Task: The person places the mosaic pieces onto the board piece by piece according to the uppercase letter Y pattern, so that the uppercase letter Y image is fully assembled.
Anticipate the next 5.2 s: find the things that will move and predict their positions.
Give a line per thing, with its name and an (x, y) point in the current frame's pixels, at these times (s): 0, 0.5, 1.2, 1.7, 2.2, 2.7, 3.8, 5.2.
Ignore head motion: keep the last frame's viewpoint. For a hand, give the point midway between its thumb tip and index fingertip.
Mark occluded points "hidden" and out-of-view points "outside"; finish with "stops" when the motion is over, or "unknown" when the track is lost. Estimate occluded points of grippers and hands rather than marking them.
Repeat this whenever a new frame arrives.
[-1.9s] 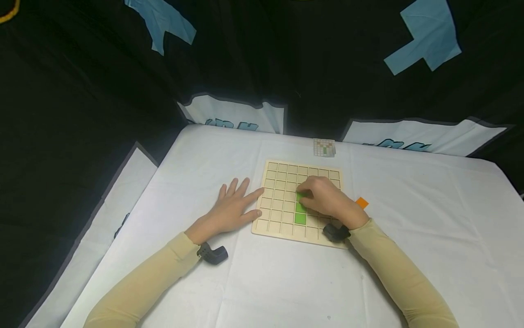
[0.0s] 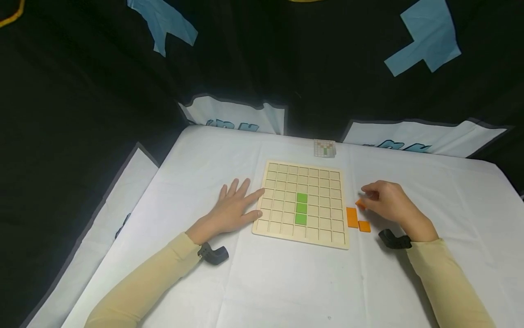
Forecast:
orange square mosaic tile: (362, 204) (361, 204) (361, 204) (360, 203) (358, 201) (350, 196) (310, 187) (291, 187)
right hand: (354, 196) (352, 201) (352, 203) (351, 203) (348, 201) (341, 195) (304, 188) (284, 187)

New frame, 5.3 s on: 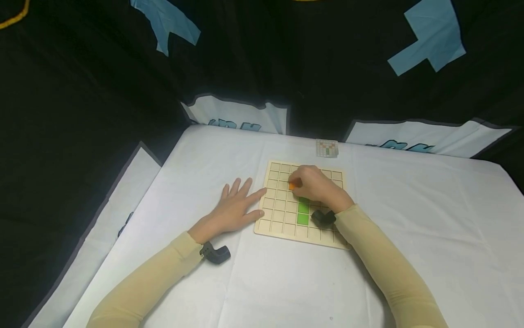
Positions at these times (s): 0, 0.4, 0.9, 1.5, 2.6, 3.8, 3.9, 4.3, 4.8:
right hand: (285, 186) (285, 186) (285, 186) (286, 187) (300, 182) (355, 212) (357, 215) (360, 224) (357, 226)

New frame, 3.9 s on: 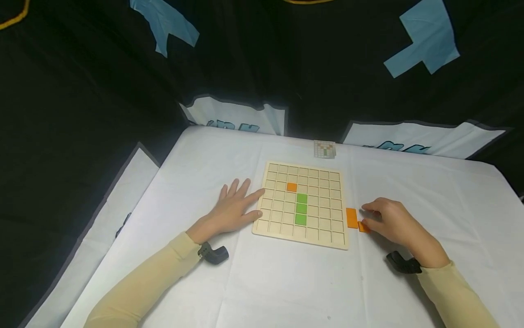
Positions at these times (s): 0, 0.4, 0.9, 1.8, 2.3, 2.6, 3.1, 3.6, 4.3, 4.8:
orange square mosaic tile: (363, 228) (363, 228) (364, 226) (363, 227) (365, 223) (362, 219) (354, 209) (340, 197) (324, 192) (309, 189)
right hand: (354, 215) (357, 224) (355, 226) (355, 225) (356, 223) (354, 219) (347, 208) (332, 198) (316, 192) (302, 188)

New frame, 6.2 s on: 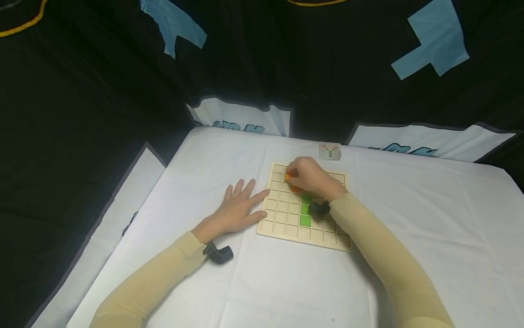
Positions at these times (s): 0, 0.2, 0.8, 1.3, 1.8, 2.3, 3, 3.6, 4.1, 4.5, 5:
right hand: (283, 180) (283, 181) (280, 179) (280, 179) (279, 179) (280, 177) (302, 175) (342, 185) (353, 200) (353, 206) (350, 209)

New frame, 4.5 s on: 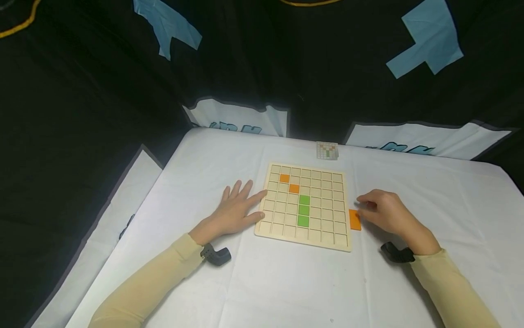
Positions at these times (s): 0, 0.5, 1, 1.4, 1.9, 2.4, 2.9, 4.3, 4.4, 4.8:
orange square mosaic tile: (355, 214) (355, 214) (353, 214) (353, 213) (353, 214) (353, 214) (353, 214) (342, 198) (338, 197) (324, 192)
right hand: (351, 206) (347, 209) (346, 211) (345, 210) (346, 212) (346, 212) (346, 212) (333, 198) (329, 197) (316, 191)

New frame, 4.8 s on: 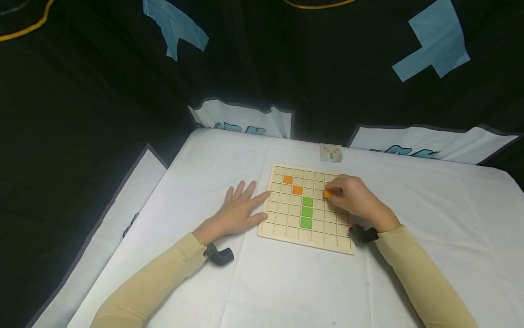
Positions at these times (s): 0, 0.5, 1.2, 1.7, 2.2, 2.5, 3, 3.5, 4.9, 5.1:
right hand: (320, 193) (314, 191) (312, 192) (312, 191) (312, 191) (312, 192) (315, 191) (324, 197) (348, 227) (348, 226)

